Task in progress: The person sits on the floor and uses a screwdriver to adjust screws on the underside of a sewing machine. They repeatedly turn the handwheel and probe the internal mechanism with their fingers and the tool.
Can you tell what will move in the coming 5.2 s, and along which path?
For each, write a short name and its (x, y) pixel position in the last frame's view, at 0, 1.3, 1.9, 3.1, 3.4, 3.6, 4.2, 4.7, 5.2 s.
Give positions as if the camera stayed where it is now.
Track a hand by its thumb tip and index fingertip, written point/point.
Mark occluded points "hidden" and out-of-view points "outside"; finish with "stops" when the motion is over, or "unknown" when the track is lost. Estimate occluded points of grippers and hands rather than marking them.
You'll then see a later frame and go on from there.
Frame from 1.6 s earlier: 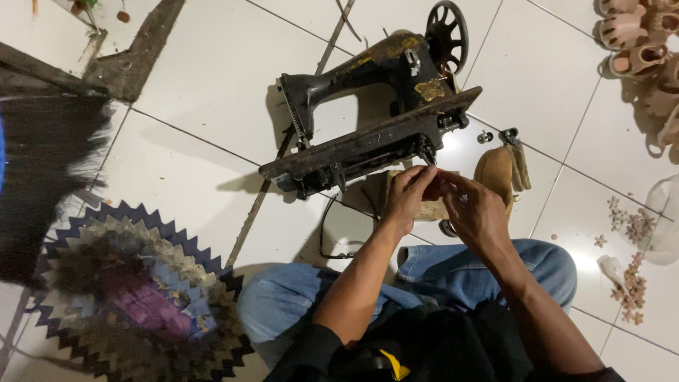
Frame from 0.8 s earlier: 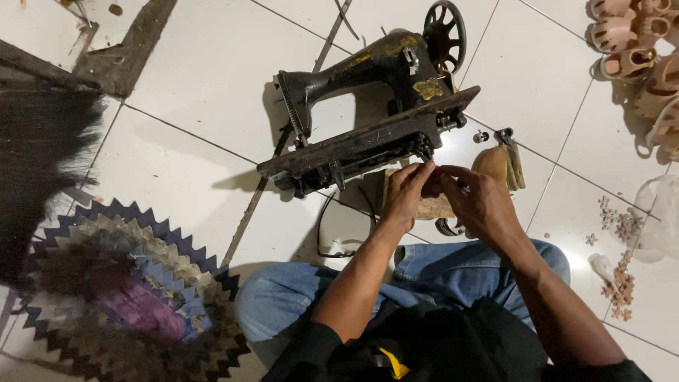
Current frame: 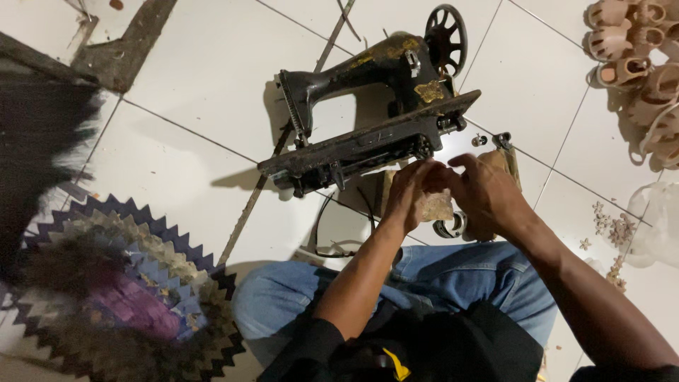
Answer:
screwdriver with purple and red handle: hidden (418, 176) (428, 178) (427, 166) (427, 164) (437, 192) (418, 188) (437, 200) (437, 200)
black-framed eyeglasses: (337, 227) (337, 227) (337, 227) (337, 227) (337, 227) (337, 227) (330, 226) (416, 263) (463, 233)
left hand: (426, 159)/(439, 168) (414, 180)/(421, 182) (400, 185)/(412, 190) (398, 221)/(386, 198) (382, 209)/(380, 192) (399, 227)/(392, 225) (350, 237)/(350, 223) (385, 247)/(381, 241) (415, 268)/(406, 243)
right hand: (444, 174)/(446, 166) (438, 206)/(428, 183) (425, 211)/(428, 187) (431, 186)/(419, 170) (426, 184)/(423, 164) (431, 190)/(429, 172) (420, 196)/(420, 185) (395, 243)/(390, 225) (463, 214)/(452, 203)

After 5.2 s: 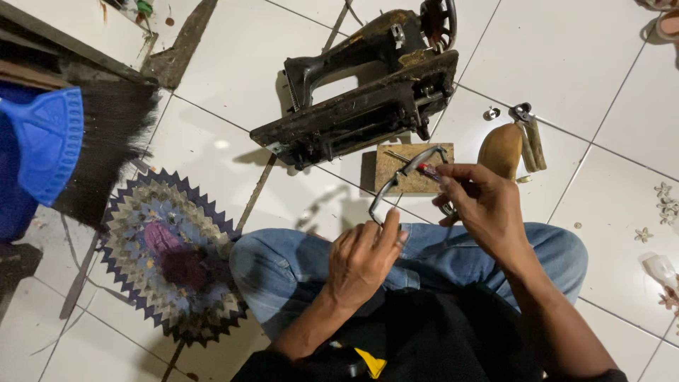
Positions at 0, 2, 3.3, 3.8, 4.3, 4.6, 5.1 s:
screwdriver with purple and red handle: (424, 169) (424, 169) (351, 148) (350, 143) (368, 182) (416, 213) (421, 210)
black vintage sewing machine: (363, 87) (363, 87) hidden hidden (359, 119) stops
left hand: (401, 237)/(393, 212) (330, 199)/(329, 176) (360, 154)/(345, 128) (355, 151)/(340, 127) (368, 173)/(370, 163) (387, 171)/(390, 165) (354, 136)/(361, 139)

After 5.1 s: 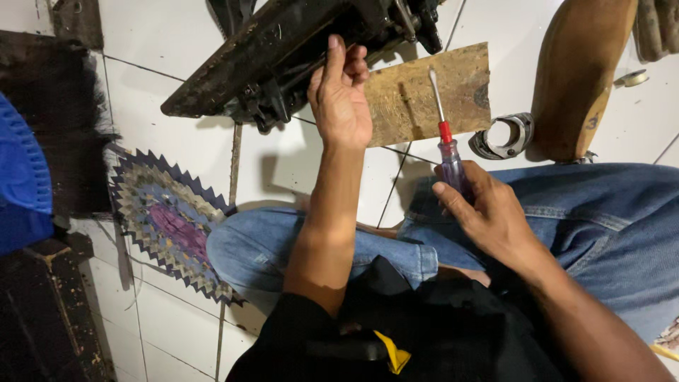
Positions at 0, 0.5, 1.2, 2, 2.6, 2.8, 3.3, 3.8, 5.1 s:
screwdriver with purple and red handle: (447, 143) (431, 146) (444, 142) (478, 97) (483, 92) (482, 97) (470, 100) (468, 89) (451, 130)
black vintage sewing machine: (308, 45) (308, 45) (308, 45) (308, 45) (308, 45) (308, 45) (308, 45) (308, 45) outside
left hand: (331, 46)/(346, 47) (335, 51)/(348, 55) (361, 50)/(359, 48) (424, 132)/(403, 86) (426, 123)/(422, 112) (430, 123)/(421, 117) (411, 112)/(402, 96) (409, 100)/(408, 82) outside
right hand: (437, 188)/(446, 185) (436, 192)/(445, 181) (454, 192)/(461, 175) (477, 136)/(503, 119) (486, 128)/(508, 119) (486, 130)/(509, 123) (479, 136)/(505, 120) (472, 123)/(494, 106) outside

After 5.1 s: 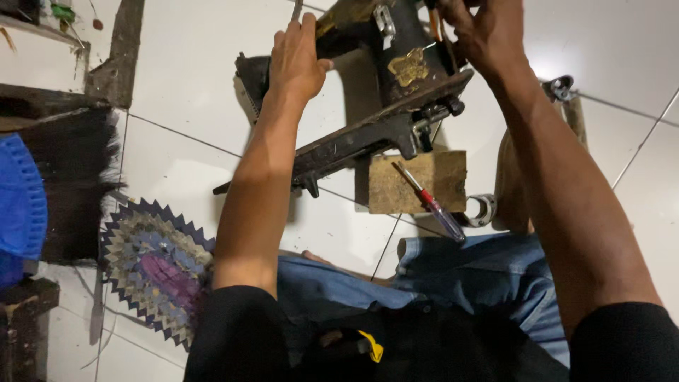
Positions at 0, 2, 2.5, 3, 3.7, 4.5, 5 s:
screwdriver with purple and red handle: (431, 203) (431, 203) (383, 242) (382, 224) (419, 192) (436, 180) (451, 176)
black vintage sewing machine: (359, 98) (356, 114) (348, 111) (335, 107) stops
left hand: (329, 64)/(310, 20) (318, 58)/(313, 66) unknown
right hand: outside (393, 142)/(381, 152) (405, 249)/(395, 224) (395, 231)/(397, 221) (423, 204)/(431, 202) (433, 197)/(448, 186) (443, 195)/(459, 186)

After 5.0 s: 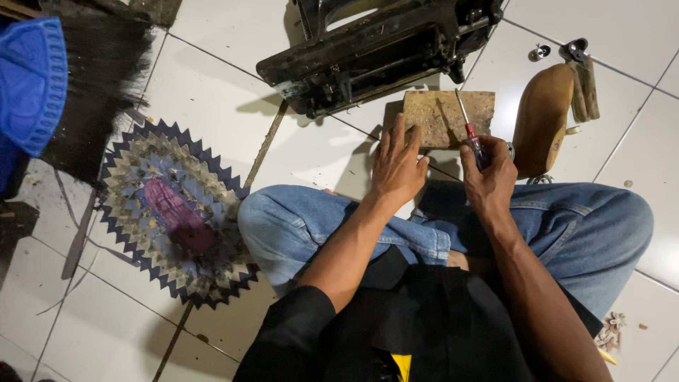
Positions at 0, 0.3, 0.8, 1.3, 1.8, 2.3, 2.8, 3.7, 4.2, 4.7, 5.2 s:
screwdriver with purple and red handle: (471, 135) (467, 135) (465, 140) (459, 138) (452, 138) (455, 141) (474, 106) outside outside outside outside
black vintage sewing machine: (380, 40) (380, 40) (380, 40) (380, 40) (380, 40) (380, 40) (380, 40) (397, 46) stops
left hand: (426, 161)/(416, 125) (429, 161)/(420, 123) (430, 161)/(421, 122) (426, 148)/(419, 126) (394, 80)/(398, 86) (393, 77)/(397, 85) (428, 94)/(430, 78) (436, 105)/(441, 91) (438, 104)/(439, 91) (440, 105)/(447, 92) (440, 101)/(447, 91)
right hand: (464, 148)/(479, 143) (463, 150)/(484, 139) (460, 152)/(478, 143) (454, 153)/(467, 147) (450, 152)/(460, 149) (453, 156)/(463, 153) (477, 123)/(487, 107) outside outside outside outside

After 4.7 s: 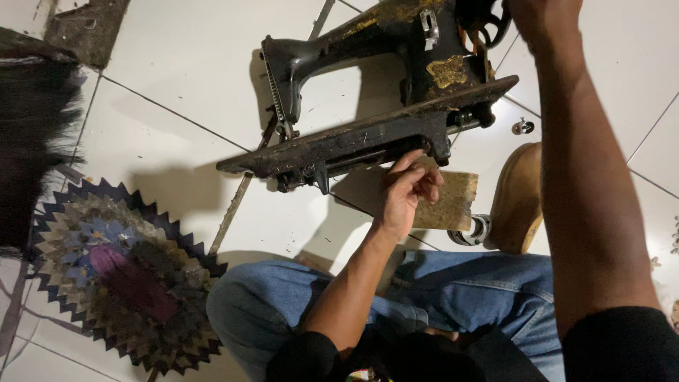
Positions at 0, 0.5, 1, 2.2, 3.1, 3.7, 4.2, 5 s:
screwdriver with purple and red handle: (531, 3) (534, 7) hidden (465, 184) (464, 182) (471, 177) (470, 178) (468, 163)
left hand: (419, 168)/(426, 150) (419, 166)/(427, 151) (421, 167)/(426, 149) (422, 159)/(428, 136) (427, 159)/(431, 134) (435, 157)/(440, 132) stops
right hand: outside/(516, 4) (507, 6)/(501, 23) outside/(517, 15) (470, 200)/(473, 179) (472, 193)/(470, 176) (479, 188)/(474, 173) (479, 191)/(476, 176) (475, 178)/(469, 154)

